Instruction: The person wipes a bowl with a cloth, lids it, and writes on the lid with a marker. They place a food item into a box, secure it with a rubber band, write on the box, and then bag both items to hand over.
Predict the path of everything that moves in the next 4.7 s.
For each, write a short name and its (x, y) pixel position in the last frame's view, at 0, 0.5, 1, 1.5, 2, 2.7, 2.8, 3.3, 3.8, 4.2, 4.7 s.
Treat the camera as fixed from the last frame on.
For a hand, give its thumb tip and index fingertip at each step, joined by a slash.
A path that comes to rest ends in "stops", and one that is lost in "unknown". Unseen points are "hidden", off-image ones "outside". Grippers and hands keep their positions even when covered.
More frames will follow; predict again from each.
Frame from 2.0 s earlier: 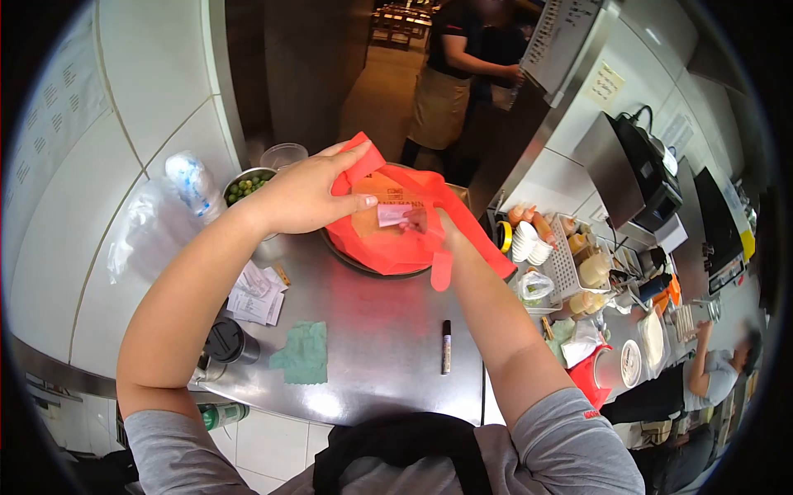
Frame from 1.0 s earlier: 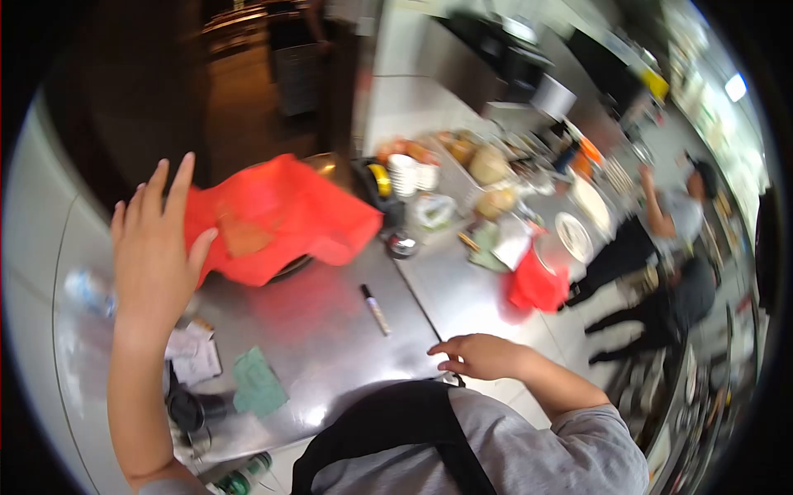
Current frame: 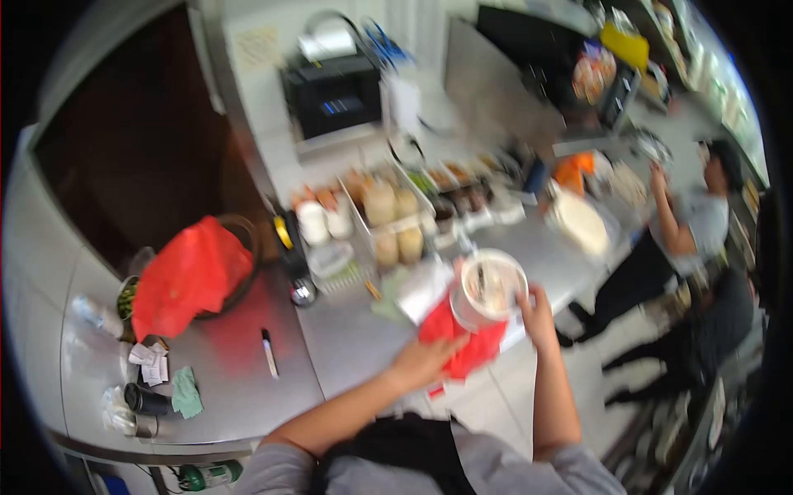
crumpled red bag: (461, 340) (419, 335) (365, 342) (360, 337) stops
white lidded bowl with writing: (488, 288) (481, 295) (433, 319) (425, 320) stops
white plate of spring rolls: hidden (201, 402) (201, 402) (201, 402) (201, 402) (217, 368) (221, 359) (250, 330) (262, 326) stops
white order slip: (327, 45) (327, 45) (327, 45) (327, 45) (327, 45) (327, 45) (327, 45) (327, 45) (315, 40) (218, 118) (115, 105)
white order slip copy: hidden hidden hidden hidden hidden hidden hidden hidden hidden (240, 128) (257, 108)
left hand: (444, 374)/(459, 338) (374, 355)/(379, 349) (314, 349)/(322, 339) (317, 400)/(325, 375) (221, 434)/(214, 428) (215, 399)/(218, 396) (218, 392)/(221, 389) (241, 364)/(245, 361) (259, 362)/(261, 358) (179, 109)/(239, 109) (73, 138)/(96, 107)
right hand: (519, 290)/(524, 285) (510, 300)/(510, 302) (453, 338)/(466, 318) (452, 361)/(461, 352) (330, 414)/(323, 409) (276, 312)/(275, 283) (267, 335)/(262, 313) (271, 311)/(269, 293) (340, 26)/(340, 9) (280, 95)/(250, 103) (269, 91)/(263, 97)

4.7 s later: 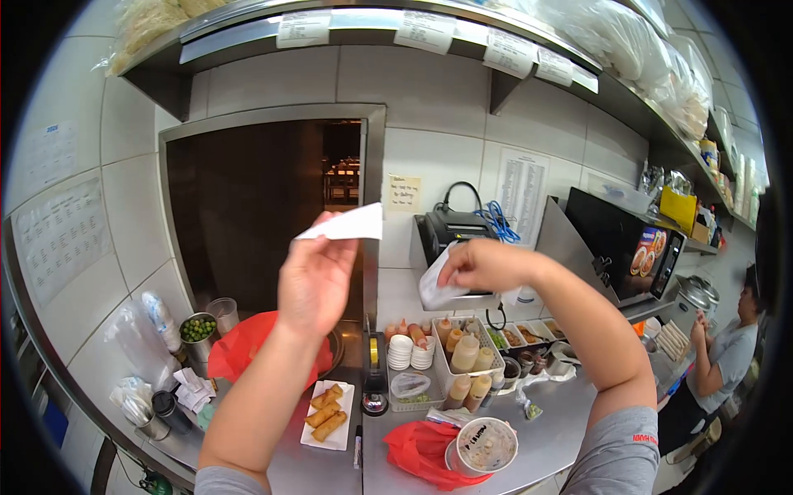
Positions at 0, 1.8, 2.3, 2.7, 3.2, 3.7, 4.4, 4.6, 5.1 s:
white order slip: (347, 224) (133, 434) (126, 454) (146, 431) (125, 448) (135, 218) (197, 136) (229, 118) (249, 55)
white order slip copy: (440, 278) (267, 34) (403, 77) (423, 66) (499, 60) (179, 159) (235, 127) (269, 131) (396, 142)
printed order ticket: (425, 31) (245, 38) hidden hidden hidden hidden hidden hidden hidden
printed order ticket: (509, 53) (509, 53) (509, 53) (509, 53) (511, 48) (147, 140) (205, 93) (232, 82) (258, 40)
left hand: (315, 230)/(331, 214) (124, 442)/(115, 431) (124, 462)/(116, 457) (136, 440)/(128, 429) (120, 459)/(118, 447) (122, 251)/(130, 228) (197, 126)/(206, 122) (210, 96)/(218, 96) (243, 19)/(244, 22)
right hand: (453, 272)/(444, 271) (276, 17)/(291, 20) (418, 60)/(415, 58) (444, 34)/(431, 52) (511, 42)/(509, 53) (184, 160)/(184, 168) (245, 122)/(237, 144) (276, 129)/(272, 149) (404, 151)/(391, 165)

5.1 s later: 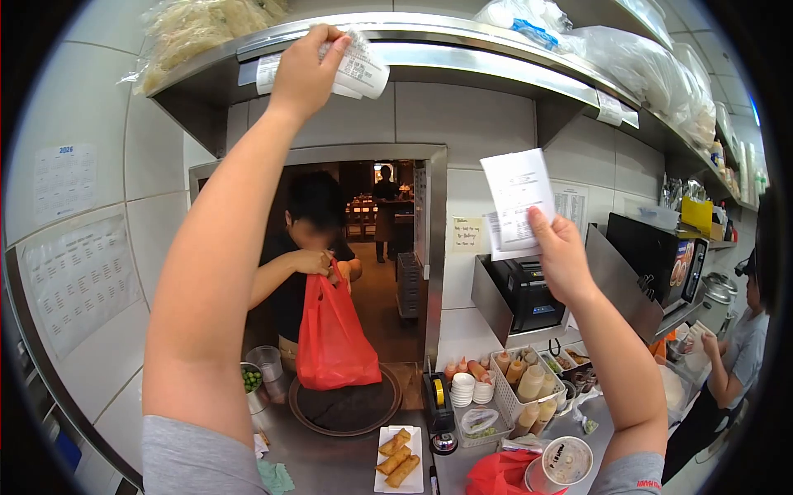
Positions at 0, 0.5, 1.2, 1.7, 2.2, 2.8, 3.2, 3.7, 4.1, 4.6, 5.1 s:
white order slip: (347, 84) (338, 87) (320, 71) (340, 79) (299, 254) (289, 375) (252, 346) (249, 337) (245, 329) (217, 330) (126, 438)
white order slip copy: (520, 196) (551, 209) (483, 249) (360, 76) hidden hidden hidden hidden hidden hidden (336, 68)
printed order ticket: (359, 67) (359, 64) (357, 71) hidden hidden hidden hidden hidden hidden hidden (290, 76)
printed order ticket: (608, 109) (608, 109) (608, 109) (608, 109) (608, 109) (608, 109) (608, 109) (608, 109) (608, 109) (609, 102) (392, 80)
left hand: (344, 39)/(337, 44) (332, 49)/(328, 49) (300, 48)/(331, 43) (305, 59)/(316, 55) (276, 416)/(290, 418) (277, 377)/(275, 382) (261, 353)/(260, 352) (268, 366)/(261, 359) (260, 346)/(252, 327) (241, 357)/(224, 328) (159, 465)/(133, 437)
right hand: (533, 205)/(513, 217) (563, 216)/(545, 223) (497, 248)/(488, 263) (360, 14)/(348, 22) (342, 221)/(341, 217) (354, 414)/(362, 415) (477, 432)/(477, 434) (582, 288)/(579, 291) (606, 155)/(606, 173) (608, 95)/(608, 102) (400, 73)/(405, 90)

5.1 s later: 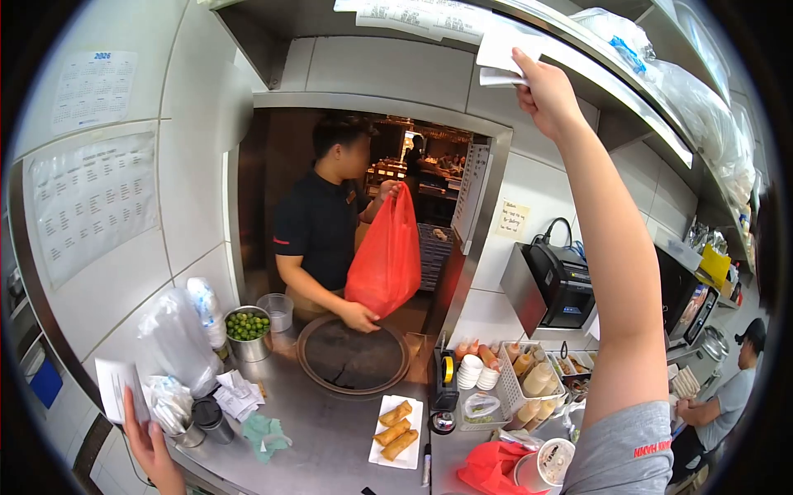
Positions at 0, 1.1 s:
white order slip: (121, 390) (148, 442)
printed order ticket: (506, 52) (567, 80)
left hand: (157, 422)/(130, 389) (162, 462)/(144, 440)
right hand: (518, 48)/(518, 66) (573, 71)/(575, 67)

